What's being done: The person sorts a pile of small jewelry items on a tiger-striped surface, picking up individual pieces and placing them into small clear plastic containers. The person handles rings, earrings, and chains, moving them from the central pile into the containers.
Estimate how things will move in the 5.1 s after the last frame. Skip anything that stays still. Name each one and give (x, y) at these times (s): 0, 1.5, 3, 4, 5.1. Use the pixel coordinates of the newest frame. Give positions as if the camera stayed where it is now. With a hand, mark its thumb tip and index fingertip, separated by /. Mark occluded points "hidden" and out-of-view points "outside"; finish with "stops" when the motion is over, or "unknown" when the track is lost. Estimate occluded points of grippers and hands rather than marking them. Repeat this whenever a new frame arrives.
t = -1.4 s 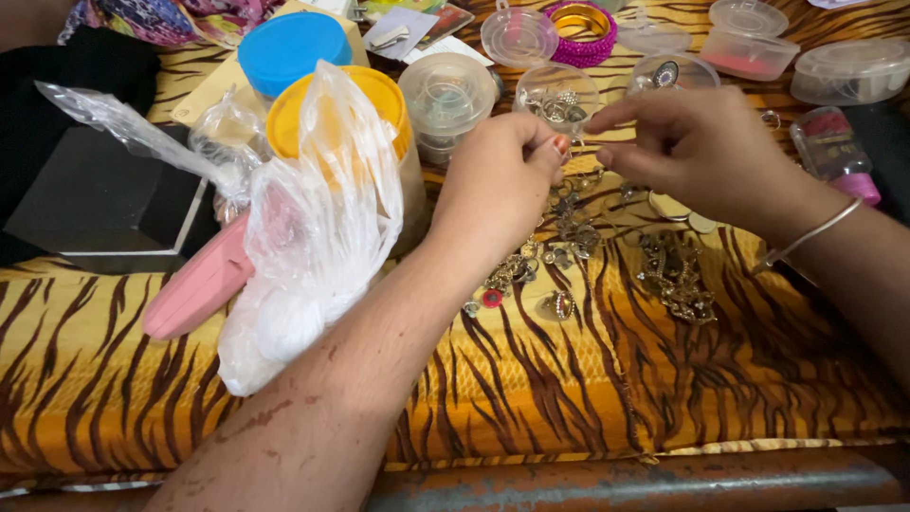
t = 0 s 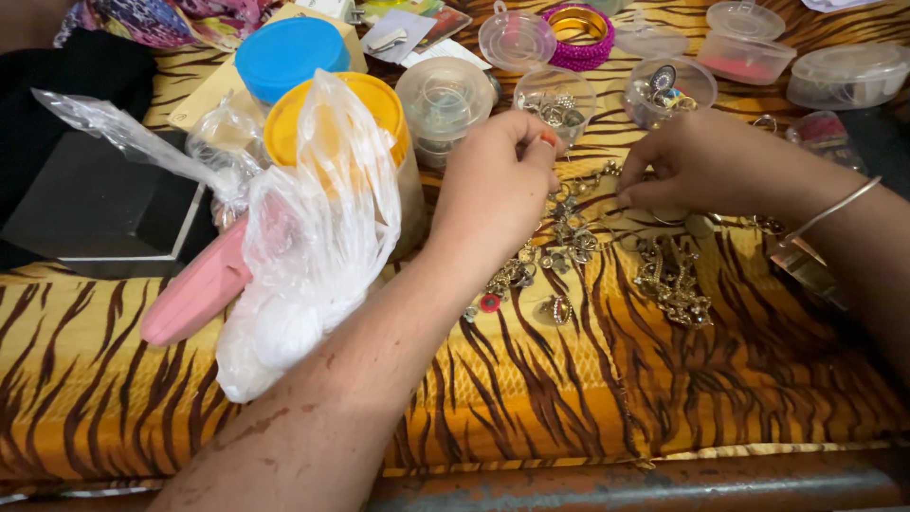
silver ring with a stone: hidden (606, 177) (631, 125) hidden hidden
left hand: (544, 140)/(553, 146) (587, 175)/(597, 164) (506, 163)/(517, 134) (507, 124)/(520, 104) (536, 160)/(542, 155)
right hand: (621, 209)/(630, 194) (623, 181)/(607, 176) (642, 123)/(632, 118) (591, 175)/(579, 165) (631, 200)/(619, 188)

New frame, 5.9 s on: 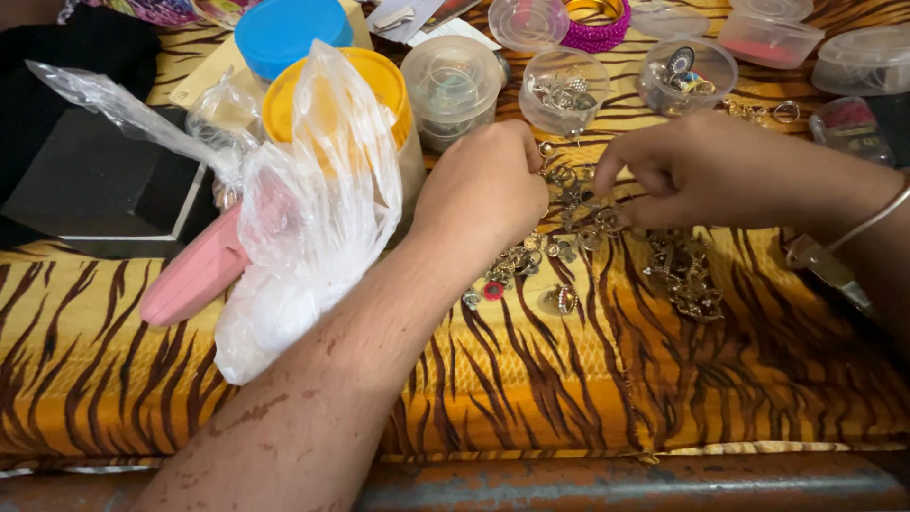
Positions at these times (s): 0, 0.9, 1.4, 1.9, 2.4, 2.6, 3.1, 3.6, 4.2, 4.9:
small dark metal pendant: hidden hidden (570, 258) (577, 226) (585, 251) (592, 261) (597, 253) stops
left hand: (522, 186)/(527, 173) (520, 192)/(537, 168) (526, 174)/(542, 164) (527, 178)/(538, 168) (530, 178)/(539, 173) (531, 179)/(540, 173) (530, 162)/(538, 160) (486, 203)/(496, 186) (518, 249)/(509, 225) (490, 212)/(499, 198)
right hand: (617, 226)/(599, 193) (617, 199)/(618, 191) (579, 286)/(557, 251) (582, 221)/(573, 222) (590, 243)/(582, 254) (589, 251)/(579, 259) (575, 234)/(560, 213) (574, 230)/(562, 216) (568, 266)/(549, 241) (595, 213)/(592, 206)

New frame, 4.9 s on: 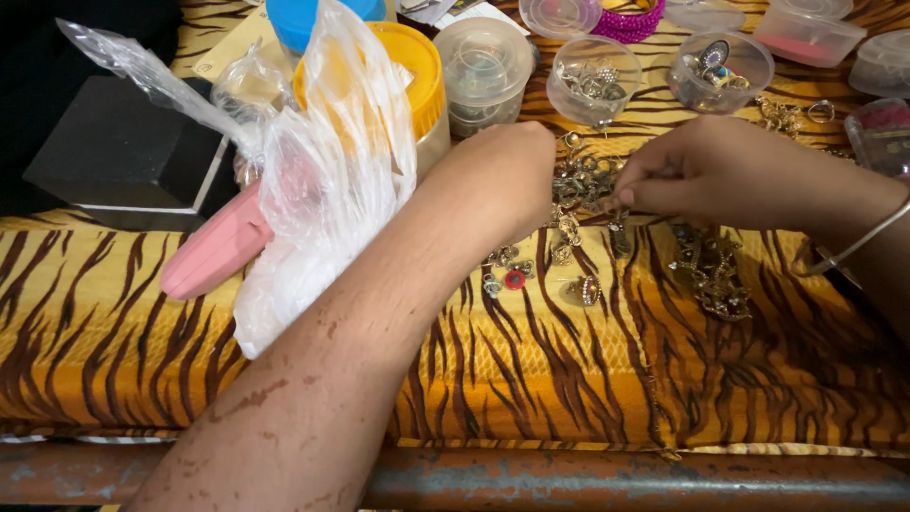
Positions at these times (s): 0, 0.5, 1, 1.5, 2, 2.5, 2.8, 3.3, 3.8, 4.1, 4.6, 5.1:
small silver ring: (620, 213) (628, 174) (622, 130) (638, 62) hidden hidden hidden hidden hidden hidden hidden hidden
gold chain earring: hidden hidden hidden hidden (566, 222) (566, 222) (566, 222) (566, 222) (570, 197) (595, 178) (615, 160) (626, 137)
left hand: (514, 198)/(523, 184) (620, 207)/(599, 148) (610, 133)/(618, 136) (560, 103)/(566, 95) (537, 121)/(538, 96) (534, 154)/(547, 141) (512, 189)/(521, 182) (515, 182)/(521, 168) (558, 168)/(572, 169) (583, 169)/(606, 157) (618, 146)/(648, 148) (605, 117)/(634, 140)
right hand: (622, 203)/(618, 196) (645, 158)/(635, 179) (646, 149)/(630, 118) (652, 64)/(649, 70) (643, 120)/(634, 113) (628, 167)/(619, 156) (587, 221)/(590, 209) (587, 241)/(582, 216) (590, 243)/(584, 219) (612, 159)/(598, 153) (645, 148)/(620, 119) (671, 104)/(666, 106)

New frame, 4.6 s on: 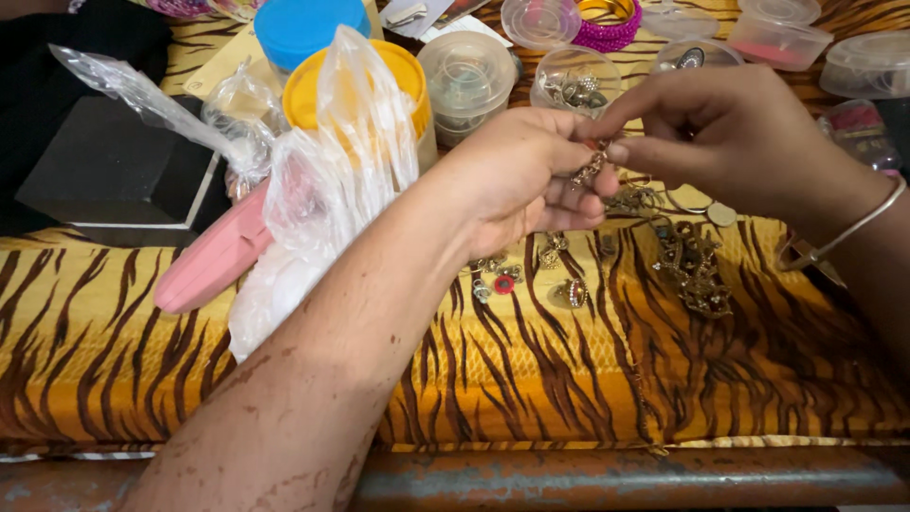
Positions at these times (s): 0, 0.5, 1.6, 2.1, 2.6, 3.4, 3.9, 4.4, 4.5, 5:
gold chain earring: (591, 165) (602, 143) (621, 154) (625, 153) (639, 146) hidden hidden hidden hidden hidden
left hand: (594, 152)/(623, 153) (581, 125)/(610, 147) (588, 185)/(620, 160) (587, 189)/(620, 160) (584, 187)/(617, 150) (571, 170)/(604, 152) (550, 151)/(579, 137) (513, 167)/(526, 165) (512, 174)/(526, 180) (530, 194)/(563, 193)
right hand: (619, 153)/(595, 127) (642, 111)/(639, 114) (671, 123)/(656, 132) (670, 113)/(658, 133) (673, 102)/(660, 127) (795, 104)/(813, 106) (807, 115)/(832, 108) (778, 126)/(815, 117) (745, 117)/(782, 110) (601, 202)/(583, 183)

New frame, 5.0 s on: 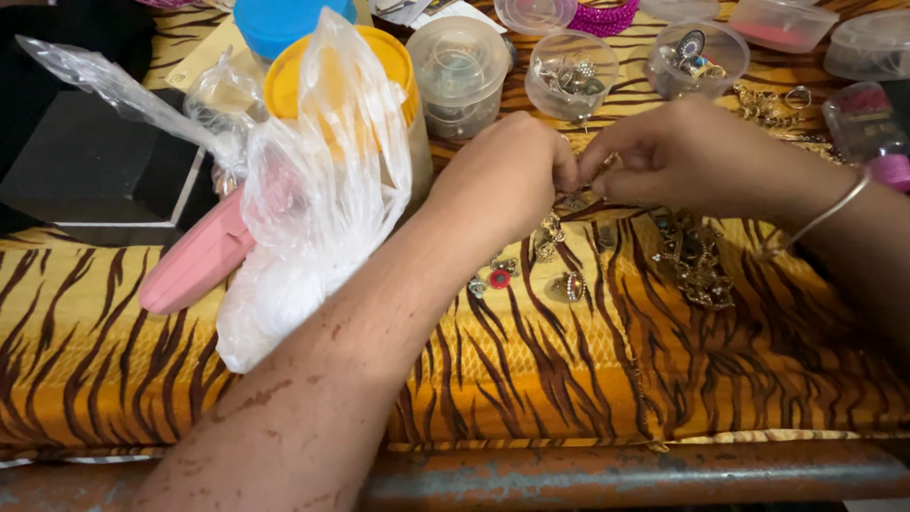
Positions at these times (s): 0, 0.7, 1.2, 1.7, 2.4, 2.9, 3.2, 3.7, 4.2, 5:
ornate gold dangling earring: hidden (606, 152) (636, 143) (630, 142) (636, 140) (641, 141) (647, 134) (680, 108) hidden hidden
left hand: (532, 187)/(567, 186) (591, 197)/(597, 158) (606, 181)/(606, 143) (611, 171)/(623, 144) (605, 161)/(639, 146) (605, 165)/(641, 144) (606, 160)/(634, 136) (608, 167)/(633, 124) (599, 163)/(621, 131) (595, 159)/(615, 134)
right hand: (606, 195)/(588, 176) (645, 141)/(623, 138) (661, 139)/(651, 119) (658, 139)/(649, 110) (670, 146)/(658, 114) (670, 148)/(653, 119) (673, 140)/(661, 116) (691, 124)/(674, 105) (793, 78)/(798, 71) (794, 135)/(796, 108)

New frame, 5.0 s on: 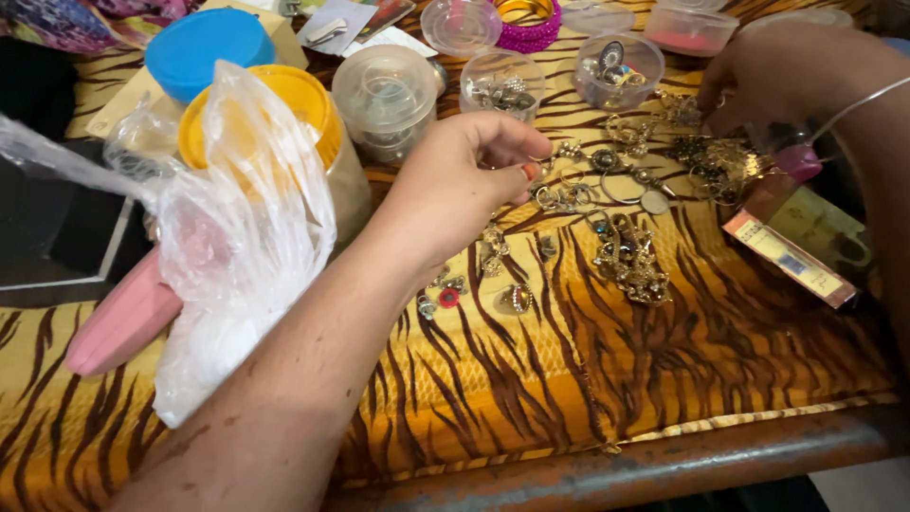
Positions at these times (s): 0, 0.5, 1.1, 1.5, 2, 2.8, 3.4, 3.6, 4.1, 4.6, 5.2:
ornate gold dangling earring: hidden (688, 108) (561, 307) (595, 315) stops
small metal ring: hidden hidden hidden hidden hidden hidden (555, 192) (638, 156) (644, 131) (631, 152) hidden
left hand: (528, 177)/(544, 151) (526, 169)/(539, 153) (518, 161)/(526, 154) (516, 162)/(522, 156) (508, 159)/(516, 153) (549, 201)/(560, 208) (542, 185)/(548, 199) (527, 166)/(527, 166) (536, 234)/(537, 223) (566, 207)/(568, 201) (547, 169)/(549, 164)
right hand: (719, 134)/(718, 109) (708, 113)/(715, 103) (597, 314)/(592, 301) (566, 221)/(567, 216) (595, 166)/(618, 157) (572, 180)/(583, 186) (572, 178)/(571, 211) (599, 129)/(581, 149) (674, 91)/(638, 92) (660, 118)/(613, 116) (638, 109)/(617, 97)

